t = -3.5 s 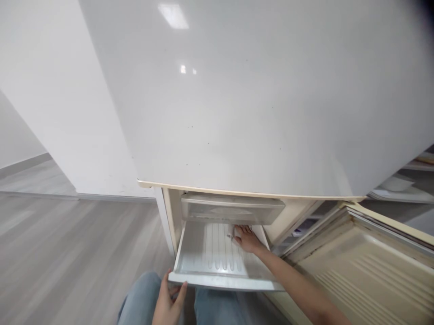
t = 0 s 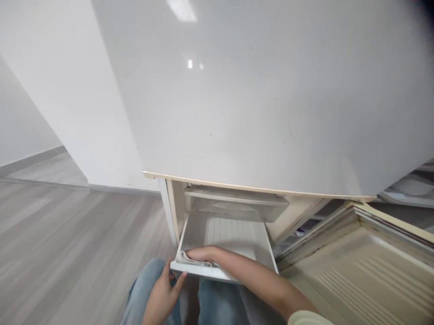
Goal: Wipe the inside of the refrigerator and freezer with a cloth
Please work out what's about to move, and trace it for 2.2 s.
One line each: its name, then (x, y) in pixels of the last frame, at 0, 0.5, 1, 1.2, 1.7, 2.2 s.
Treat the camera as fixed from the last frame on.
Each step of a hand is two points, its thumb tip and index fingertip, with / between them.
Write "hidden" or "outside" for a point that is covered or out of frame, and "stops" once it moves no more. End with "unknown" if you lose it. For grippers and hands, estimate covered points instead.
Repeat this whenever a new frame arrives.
white cleaning cloth: (193, 260) (240, 265) (195, 260) (236, 264) (228, 259) (179, 271)
left hand: (182, 269)/(171, 259) (184, 268)/(172, 259) (184, 268)/(175, 259) (184, 268)/(175, 259) (184, 269)/(174, 259) (171, 274)/(177, 267)
right hand: (183, 259)/(179, 270) (239, 267)/(236, 274) (191, 261)/(191, 272) (229, 267)/(229, 280) (227, 253)/(220, 257) (185, 280)/(183, 259)

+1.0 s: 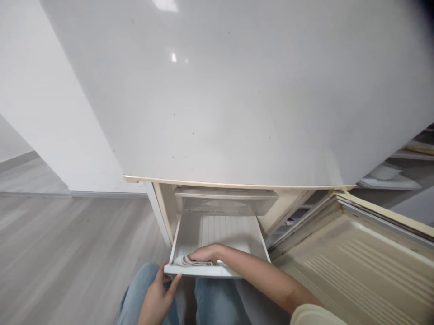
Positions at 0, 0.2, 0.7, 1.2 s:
white cleaning cloth: (190, 262) (231, 262) (223, 257) (173, 276)
left hand: (178, 273)/(169, 264) (178, 272)/(168, 264) (178, 274)/(168, 264) (166, 279)/(171, 271)
right hand: (186, 264)/(186, 275) (224, 265)/(225, 278) (222, 252)/(215, 256) (180, 284)/(177, 263)

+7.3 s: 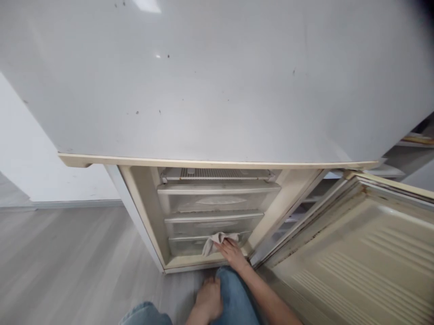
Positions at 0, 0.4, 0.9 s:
white cleaning cloth: (217, 241) (245, 248) (257, 256)
left hand: (221, 302)/(225, 291) (213, 248)/(212, 245) (208, 242)/(209, 245)
right hand: (224, 249)/(214, 244) (250, 251)/(250, 245) (259, 257)/(260, 253)

